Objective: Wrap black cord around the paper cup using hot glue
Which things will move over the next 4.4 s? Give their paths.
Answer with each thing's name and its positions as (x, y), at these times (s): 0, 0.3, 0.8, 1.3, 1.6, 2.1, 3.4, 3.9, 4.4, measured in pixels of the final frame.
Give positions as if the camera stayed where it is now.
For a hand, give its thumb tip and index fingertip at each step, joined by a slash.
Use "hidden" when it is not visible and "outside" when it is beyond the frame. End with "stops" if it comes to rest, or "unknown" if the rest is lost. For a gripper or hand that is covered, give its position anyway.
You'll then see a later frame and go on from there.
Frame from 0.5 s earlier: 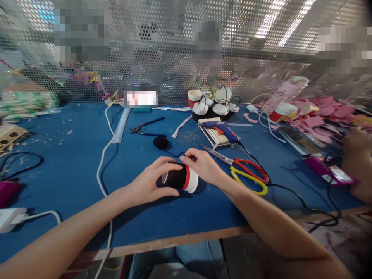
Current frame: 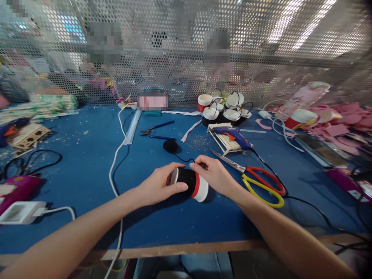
red and white paper cup wrapped in black cord: (189, 184) (191, 181) (193, 182) (197, 192) (195, 191) (188, 176) (188, 171) (186, 170) (184, 169)
blue hot glue gun: (235, 136) (235, 136) (235, 136) (235, 136) (235, 136) (231, 134) (227, 166) (227, 169) (229, 177)
left hand: (188, 187)/(186, 169) (189, 187)/(187, 168) (187, 192)/(191, 171) (187, 202)/(201, 178) (187, 204)/(198, 178) (181, 185)/(190, 168) (181, 181)/(187, 166) (182, 180)/(186, 164) (184, 179)/(183, 159)
right hand: (191, 164)/(196, 171) (192, 162)/(197, 169) (194, 161)/(198, 166) (190, 164)/(193, 167) (192, 158)/(196, 165) (234, 140)/(235, 140) (221, 175)/(233, 183) (221, 178)/(229, 184) (225, 186)/(222, 186)

